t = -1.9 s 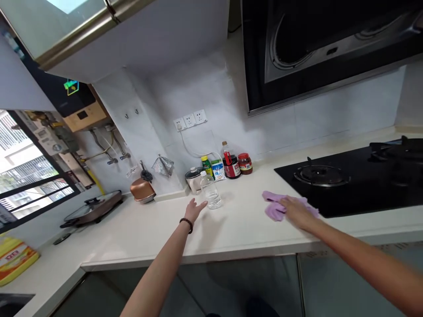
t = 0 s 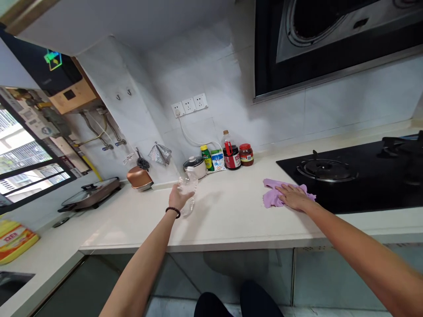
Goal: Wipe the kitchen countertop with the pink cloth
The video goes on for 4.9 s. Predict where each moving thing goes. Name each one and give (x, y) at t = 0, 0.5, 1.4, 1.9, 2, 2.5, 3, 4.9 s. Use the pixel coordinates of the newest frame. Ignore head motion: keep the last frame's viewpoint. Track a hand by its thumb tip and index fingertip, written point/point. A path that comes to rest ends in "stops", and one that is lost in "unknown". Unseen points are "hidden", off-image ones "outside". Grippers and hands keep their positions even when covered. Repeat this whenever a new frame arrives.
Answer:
pink cloth: (283, 194) (248, 201) (225, 178) (206, 210) (211, 217) (207, 204) (185, 188) hidden
clear plastic water bottle: (186, 192) (150, 202) (147, 201) (146, 200) (147, 200) (147, 200) (148, 198) (150, 197)
left hand: (192, 193)/(181, 186) (159, 199)/(145, 201) (157, 202)/(138, 203) (156, 202)/(139, 203) (156, 202)/(139, 203) (156, 202)/(140, 203) (157, 202)/(142, 202) (157, 201)/(144, 202)
right hand: (278, 195)/(276, 188) (241, 209)/(244, 196) (222, 179)/(225, 175) (205, 215)/(205, 206) (210, 222)/(208, 212) (206, 208)/(208, 199) (183, 189)/(189, 183) unknown

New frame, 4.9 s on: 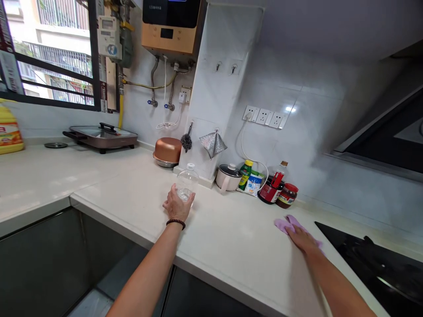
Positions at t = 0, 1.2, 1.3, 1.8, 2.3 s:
pink cloth: hidden (329, 264) (340, 274) (232, 250) (265, 268)
clear plastic water bottle: (186, 184) (185, 186) (185, 186) (189, 190) (246, 203)
left hand: (191, 193)/(175, 184) (192, 193)/(174, 183) (192, 194)/(174, 183) (197, 196)/(181, 188) (252, 210)/(237, 196)

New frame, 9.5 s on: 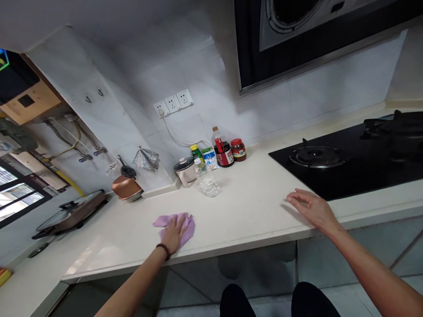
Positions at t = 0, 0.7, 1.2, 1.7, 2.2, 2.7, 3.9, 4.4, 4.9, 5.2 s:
pink cloth: (176, 227) (284, 189) (237, 195) (170, 212) (171, 216) (277, 215) (239, 182) (250, 206) (169, 220) (150, 228)
left hand: (186, 228)/(188, 215) (302, 196)/(297, 184) (247, 198)/(246, 188) (176, 209)/(176, 202) (180, 212)/(179, 205) (289, 226)/(295, 212) (252, 179)/(246, 174) (265, 212)/(260, 198) (176, 216)/(175, 208) (160, 220)/(156, 216)
right hand: (288, 200)/(287, 199) (303, 191)/(293, 188) (299, 192)/(293, 192) (296, 196)/(293, 195) (304, 192)/(296, 189) (322, 195)/(308, 184) (313, 193)/(303, 188) (307, 191)/(299, 188) (305, 192)/(300, 189) (301, 194)/(302, 189)

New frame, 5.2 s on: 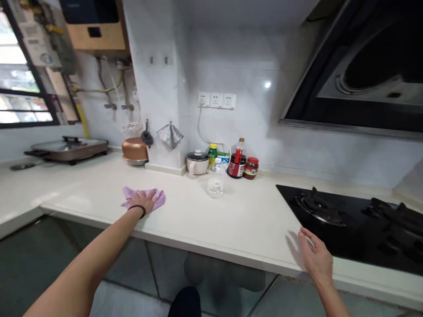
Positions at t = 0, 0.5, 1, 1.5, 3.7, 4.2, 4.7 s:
pink cloth: (144, 199) (150, 201) (151, 200) (152, 199) (205, 189) (249, 195) (211, 182)
clear plastic water bottle: (216, 179) (216, 179) (217, 179) hidden (282, 204) stops
left hand: (157, 196)/(153, 191) (164, 200)/(161, 194) (165, 200)/(161, 193) (166, 200)/(162, 192) (216, 191)/(212, 185) (258, 201)/(258, 194) (218, 183)/(216, 178)
right hand: (300, 236)/(300, 232) (271, 225)/(278, 210) (211, 184)/(233, 176) unknown

